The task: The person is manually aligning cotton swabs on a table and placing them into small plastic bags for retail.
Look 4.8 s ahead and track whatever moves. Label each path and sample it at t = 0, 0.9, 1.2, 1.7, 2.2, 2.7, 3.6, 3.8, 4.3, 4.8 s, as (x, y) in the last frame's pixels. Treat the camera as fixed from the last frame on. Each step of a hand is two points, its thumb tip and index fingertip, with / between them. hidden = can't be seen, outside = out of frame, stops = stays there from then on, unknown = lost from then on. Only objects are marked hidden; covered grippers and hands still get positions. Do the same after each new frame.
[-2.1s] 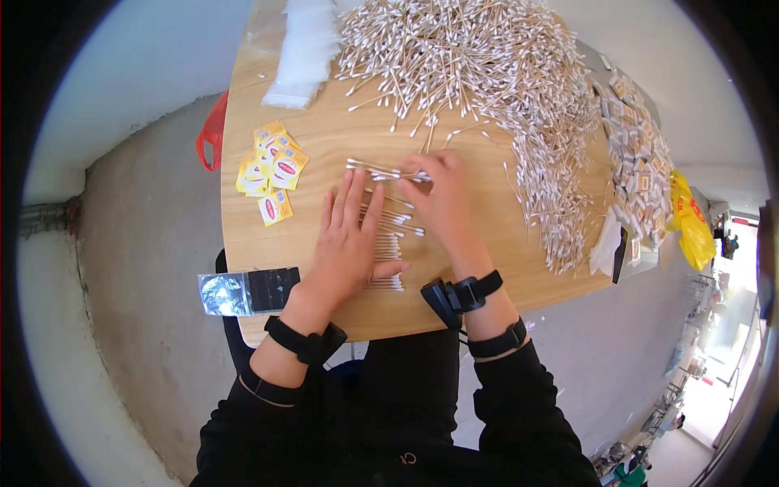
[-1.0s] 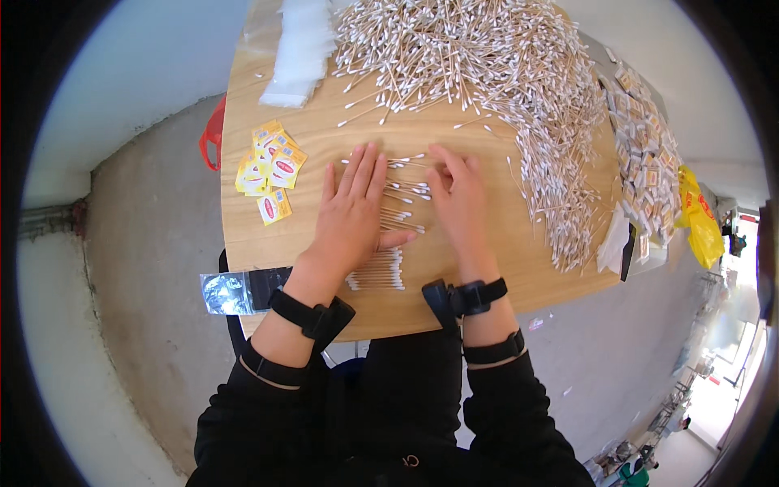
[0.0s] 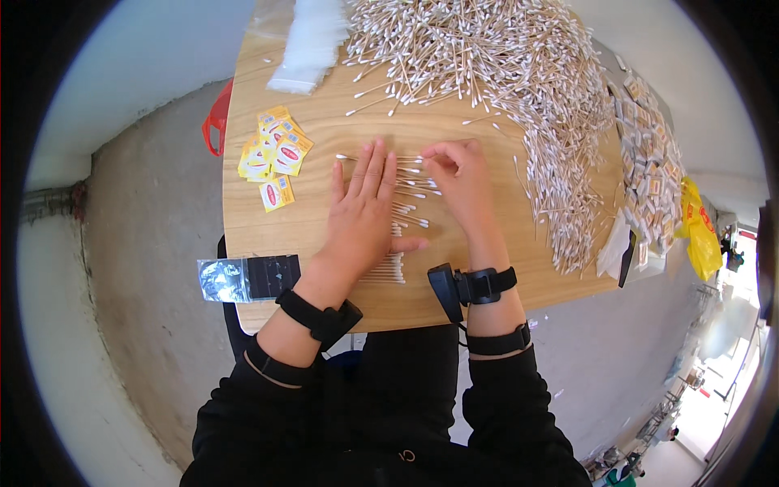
left hand: (422, 244)/(391, 153) (396, 242)/(357, 147) (403, 261)/(370, 164) (411, 250)/(374, 152) (406, 251)/(376, 153) (394, 268)/(370, 165) (398, 261)/(346, 167) (406, 262)/(362, 169) (404, 265)/(366, 166) (405, 267)/(375, 162)
right hand: (427, 161)/(427, 152) (463, 167)/(457, 152) (432, 166)/(430, 146) (408, 177)/(411, 169) (406, 168)/(412, 165) (458, 183)/(449, 163) (460, 167)/(442, 142) (416, 168)/(411, 148) (458, 167)/(426, 139) (460, 166)/(428, 138)

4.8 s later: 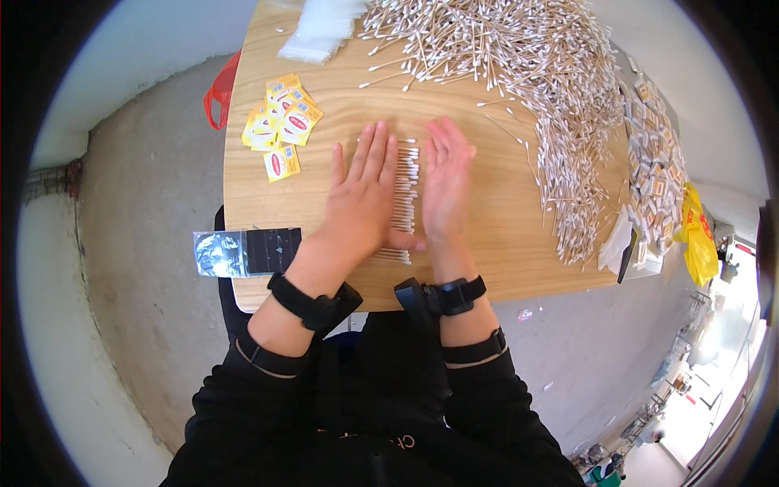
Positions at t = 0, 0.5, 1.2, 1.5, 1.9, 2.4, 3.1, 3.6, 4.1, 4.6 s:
left hand: (409, 247)/(385, 137) (397, 257)/(344, 153) (398, 273)/(360, 172) (389, 275)/(350, 181) (393, 277)/(356, 182) (390, 273)/(346, 177) (391, 263)/(336, 170) (407, 244)/(357, 143) (415, 243)/(387, 138) (416, 251)/(393, 149)
right hand: (474, 146)/(441, 117) (462, 163)/(439, 131) (412, 193)/(415, 184) (405, 191)/(410, 187) (405, 188)/(411, 184) (421, 182)/(423, 179) (464, 184)/(450, 154) (481, 158)/(461, 130) (439, 117)/(444, 100) (449, 116)/(455, 102)

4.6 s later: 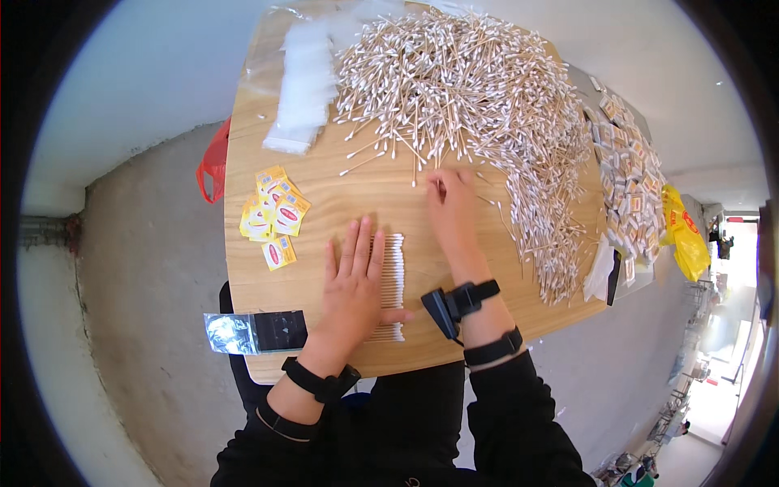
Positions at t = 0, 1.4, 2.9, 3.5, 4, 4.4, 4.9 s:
small bunch of cotton swabs: hidden (422, 184) (427, 186) (399, 214) (399, 214) hidden hidden
left hand: (408, 318)/(376, 229) (406, 314)/(376, 230) (404, 301)/(366, 221) (416, 296)/(378, 215) (414, 300)/(366, 216) (413, 300)/(369, 218) (415, 300)/(372, 220)
right hand: (424, 187)/(429, 173) (410, 227)/(413, 223) (435, 203)/(445, 192) (480, 172)/(483, 164) (443, 179)/(449, 175) (410, 165)/(422, 152) (424, 186)/(421, 173)

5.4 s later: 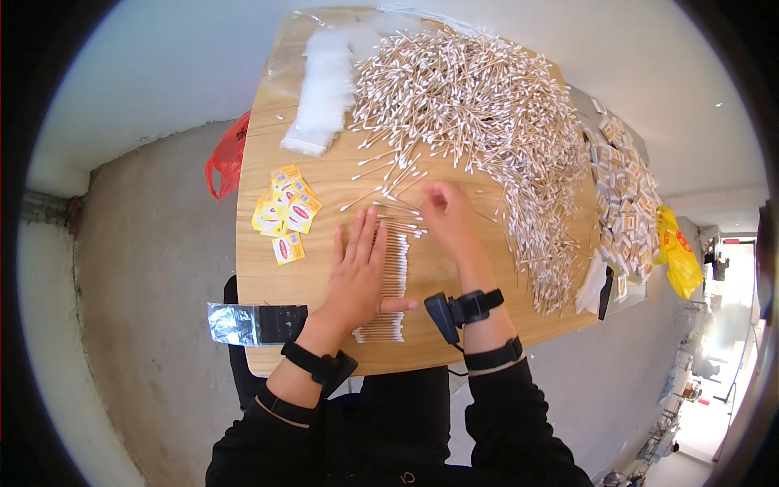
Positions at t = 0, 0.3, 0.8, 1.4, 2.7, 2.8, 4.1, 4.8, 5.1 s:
small bunch of cotton swabs: hidden hidden hidden hidden (385, 157) (384, 159) (412, 178) (406, 184) (406, 184)
right hand: (417, 201)/(418, 191) (418, 199)/(414, 189) (467, 198)/(471, 191) (466, 191)/(471, 171) (411, 173)/(417, 167) (408, 175)/(414, 169) (421, 192)/(423, 183) (449, 223)/(451, 212) (444, 228)/(443, 216)

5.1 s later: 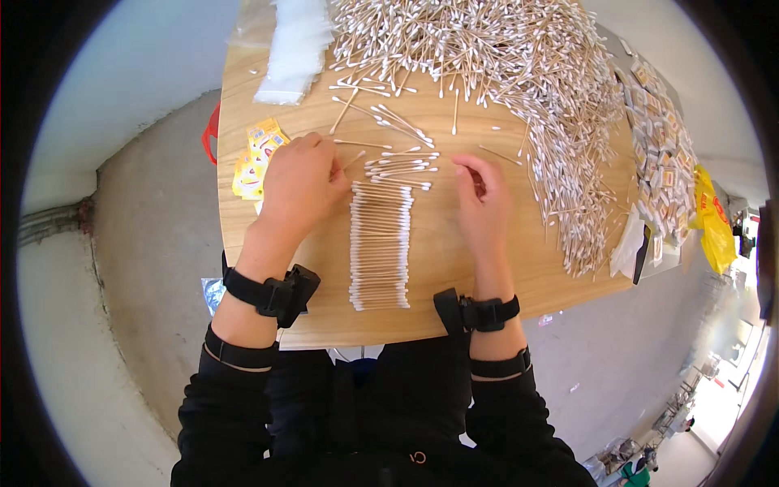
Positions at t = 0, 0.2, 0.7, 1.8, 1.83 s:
left hand: (331, 169)/(325, 166) (327, 174)/(322, 171) (368, 179)/(358, 135) (326, 133)/(324, 122) (326, 133)/(324, 124)
right hand: (454, 172)/(453, 159) (435, 185)/(434, 175) (505, 150)/(518, 138) (407, 139)/(406, 131) (407, 139)/(407, 132)

